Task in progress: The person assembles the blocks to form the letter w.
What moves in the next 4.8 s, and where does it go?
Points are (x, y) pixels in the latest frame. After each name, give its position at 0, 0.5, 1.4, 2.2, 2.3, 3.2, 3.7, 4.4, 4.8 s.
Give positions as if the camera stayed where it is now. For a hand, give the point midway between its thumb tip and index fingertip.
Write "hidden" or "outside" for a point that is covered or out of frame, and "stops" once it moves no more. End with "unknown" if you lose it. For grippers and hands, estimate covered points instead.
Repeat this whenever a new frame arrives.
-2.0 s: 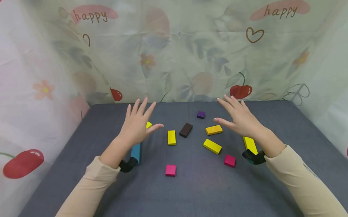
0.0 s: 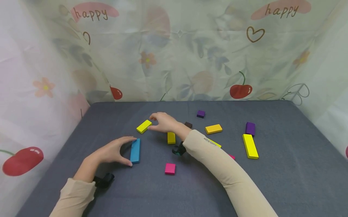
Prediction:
long blue block: (135, 151) (136, 151) (147, 152) (154, 149) (155, 149) (160, 147) stops
yellow rectangular block: (144, 127) (144, 126) (143, 127) (148, 124) (149, 124) (152, 127) stops
left hand: (136, 149) (136, 149) (148, 151) (154, 149) (155, 149) (160, 147) unknown
right hand: (150, 123) (147, 124) (144, 127) (149, 123) (150, 123) (153, 126) stops

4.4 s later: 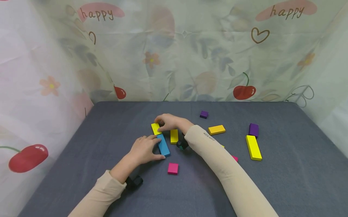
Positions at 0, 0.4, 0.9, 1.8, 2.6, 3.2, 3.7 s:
left hand: (164, 147) (164, 147) (164, 147) (163, 144) (163, 140) stops
right hand: (157, 126) (157, 127) (157, 127) (169, 132) (175, 163) (175, 166) (175, 167)

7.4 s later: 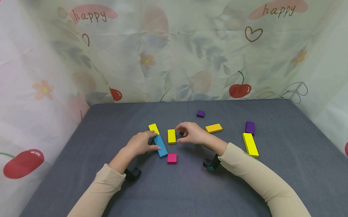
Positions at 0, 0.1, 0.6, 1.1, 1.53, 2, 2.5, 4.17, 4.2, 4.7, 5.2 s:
yellow rectangular block: (172, 136) (172, 136) (172, 136) (172, 136) (172, 136) (175, 136) (180, 141) (183, 148) stops
right hand: (177, 135) (175, 134) (173, 134) (173, 135) (173, 134) (176, 135) (181, 140) (184, 147) stops

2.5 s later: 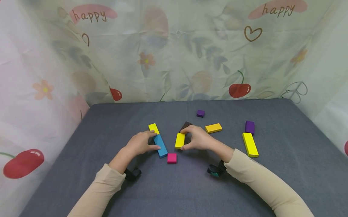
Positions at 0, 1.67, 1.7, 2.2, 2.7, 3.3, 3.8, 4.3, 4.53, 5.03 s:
yellow rectangular block: (180, 140) (183, 148) stops
right hand: (181, 139) (184, 147) (184, 147) (183, 147) (183, 148) (186, 138) (188, 128) stops

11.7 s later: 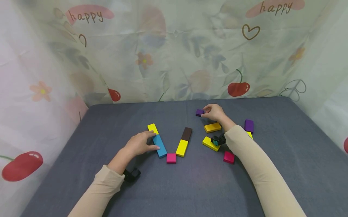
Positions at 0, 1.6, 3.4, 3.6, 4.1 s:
small purple square block: (200, 113) (200, 113) (197, 125) stops
right hand: (201, 113) (201, 114) (199, 125) stops

